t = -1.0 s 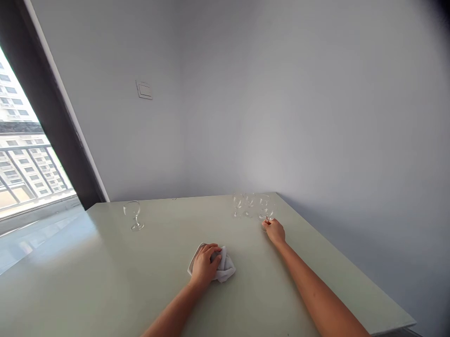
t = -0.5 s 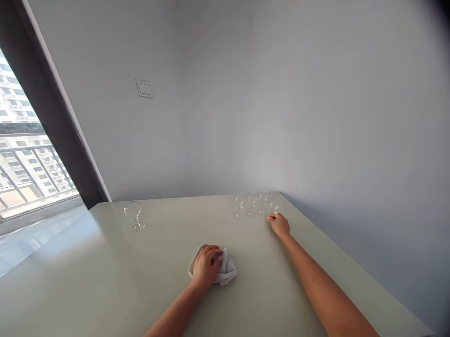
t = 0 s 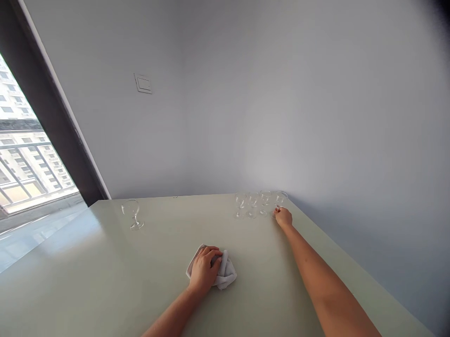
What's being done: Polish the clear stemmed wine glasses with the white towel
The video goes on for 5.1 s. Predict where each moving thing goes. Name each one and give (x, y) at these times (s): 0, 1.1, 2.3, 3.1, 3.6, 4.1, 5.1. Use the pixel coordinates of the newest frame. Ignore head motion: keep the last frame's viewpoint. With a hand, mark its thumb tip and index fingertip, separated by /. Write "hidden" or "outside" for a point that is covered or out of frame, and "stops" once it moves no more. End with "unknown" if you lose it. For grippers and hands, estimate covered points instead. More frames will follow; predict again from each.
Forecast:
white towel: (221, 270) (206, 261) (202, 272) (209, 275) (223, 235) (207, 261) (207, 275)
clear stemmed wine glass: (132, 213) hidden (197, 256) (197, 263) (197, 252) (199, 272) (193, 251)
right hand: (274, 210)/(275, 213) (209, 283)/(199, 280) (201, 264)/(197, 256) (210, 264)/(204, 256) (222, 248)/(213, 238) (211, 253)/(204, 256) (211, 253)/(208, 260)

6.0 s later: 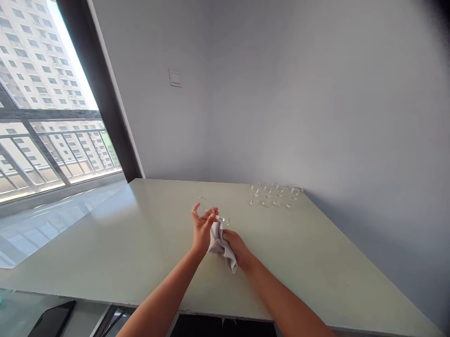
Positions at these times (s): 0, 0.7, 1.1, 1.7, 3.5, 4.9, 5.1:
white towel: (221, 245) (228, 273) (228, 273) (228, 269) (98, 226) (276, 236) (319, 239)
clear stemmed wine glass: (210, 212) (241, 205) (245, 196) stops
left hand: (213, 213)/(202, 205) (226, 234)/(220, 217) (222, 234)/(224, 237) (225, 231)/(224, 239) (119, 229)/(109, 223) (202, 242)/(203, 233) (201, 243)/(201, 232)
right hand: (219, 230)/(216, 240) (239, 214)/(238, 218) (241, 203)/(242, 205) (237, 263)/(240, 262) (256, 280)/(256, 280) (283, 238)/(274, 229) (319, 240)/(314, 236)

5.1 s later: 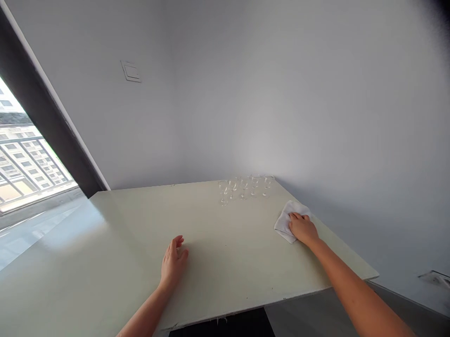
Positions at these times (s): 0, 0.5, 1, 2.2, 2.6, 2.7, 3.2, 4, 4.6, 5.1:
white towel: (292, 221) (230, 265) (221, 273) (221, 266) stops
clear stemmed wine glass: (223, 191) (223, 191) (223, 191) (145, 204) stops
clear stemmed wine glass: (232, 188) (232, 188) (232, 188) (232, 188) (232, 188) (232, 188) (232, 187) (151, 213) (136, 213) (136, 213)
left hand: (184, 251)/(183, 239) (186, 251)/(183, 238) (207, 221)/(207, 215) (150, 202)/(149, 202) (158, 207)/(156, 207) (179, 203)/(179, 204) (238, 192)/(235, 190) (160, 216)/(157, 217) (146, 228)/(137, 224) (148, 236)/(145, 230)
right hand: (291, 222)/(288, 219) (233, 262)/(223, 255) (203, 250)/(208, 255) (206, 249)/(213, 255) (205, 250)/(211, 255) (205, 249)/(211, 255) (207, 250)/(212, 255) (206, 248)/(213, 255) (234, 207)/(234, 203) (232, 194)/(233, 194)

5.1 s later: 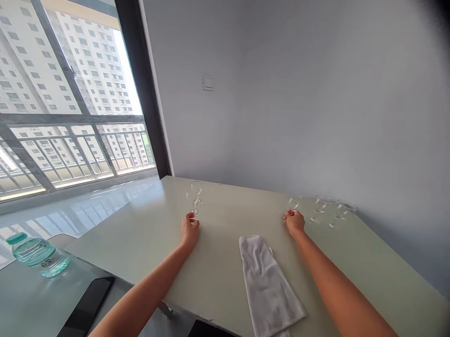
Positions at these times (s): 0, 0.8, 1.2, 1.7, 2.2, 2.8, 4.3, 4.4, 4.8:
clear stemmed wine glass: (292, 209) (194, 212) (192, 206) (190, 203) (184, 206) stops
clear stemmed wine glass: (319, 211) (319, 211) (319, 211) (319, 211) (319, 211) (301, 209) (178, 221) (180, 219) (180, 218)
left hand: (197, 221)/(195, 215) (204, 219)/(202, 223) (199, 215)/(197, 219) (199, 212)/(197, 212) (188, 215)/(187, 215) (188, 216)/(190, 214) (186, 225)/(183, 225) (185, 225)/(182, 222) (172, 230)/(172, 223)
right hand: (284, 208)/(285, 208) (245, 242)/(239, 237) (292, 250)/(288, 248) (297, 244)/(294, 243) (310, 217)/(317, 214) (294, 217)/(295, 216) (318, 230)/(316, 228) (330, 231)/(332, 227) (329, 220)/(337, 215)

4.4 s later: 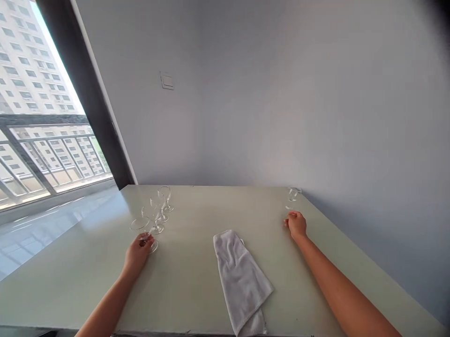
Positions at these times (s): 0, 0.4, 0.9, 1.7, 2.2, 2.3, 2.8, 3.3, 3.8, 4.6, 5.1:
white towel: (240, 280) (240, 280) (240, 280) (240, 280) (240, 280) (240, 280) (232, 274) (230, 216) (299, 218) (244, 292) (221, 259)
clear stemmed wine glass: (292, 198) (293, 197) (254, 212) (143, 258) (140, 247) (139, 247) (135, 251) stops
left hand: (153, 239)/(149, 236) (137, 248)/(135, 240) (139, 252)/(136, 245) (154, 259)/(155, 257) (150, 252)/(149, 251) (148, 252)/(149, 250) (120, 282)/(122, 271) (200, 295)/(206, 294) (202, 295)/(208, 295) (203, 298)/(209, 297) (197, 297)/(204, 292)
right hand: (286, 213)/(287, 210) (285, 204)/(290, 199) unknown

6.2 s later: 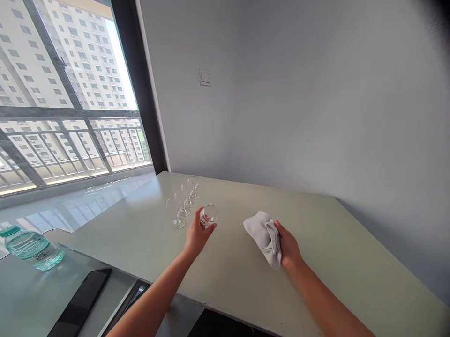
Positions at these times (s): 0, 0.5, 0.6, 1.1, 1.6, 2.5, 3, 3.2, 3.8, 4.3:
white towel: (265, 237) (234, 230) (236, 233) (238, 238) (240, 235) (246, 234) (244, 236) (244, 236) (246, 239) (258, 245)
clear stemmed wine glass: (209, 217) (219, 218) (221, 218) (229, 221) (230, 223) (232, 221) (231, 221) (231, 223) (237, 230) (248, 237)
left hand: (213, 223)/(204, 210) (227, 223)/(227, 209) (228, 225)/(230, 211) (236, 233)/(240, 216) (234, 228)/(240, 215) (239, 232)/(243, 216) (240, 231)/(244, 216) (240, 232)/(244, 217) (234, 229)/(242, 220) (245, 243)/(246, 233)
right hand: (276, 222)/(274, 231) (234, 236)/(234, 219) (235, 239)/(234, 221) (236, 236)/(233, 227) (236, 234)/(234, 226) (244, 235)/(240, 228) (248, 230)/(244, 233) (246, 230)/(242, 232) (252, 226)/(247, 233) (259, 248)/(257, 251)

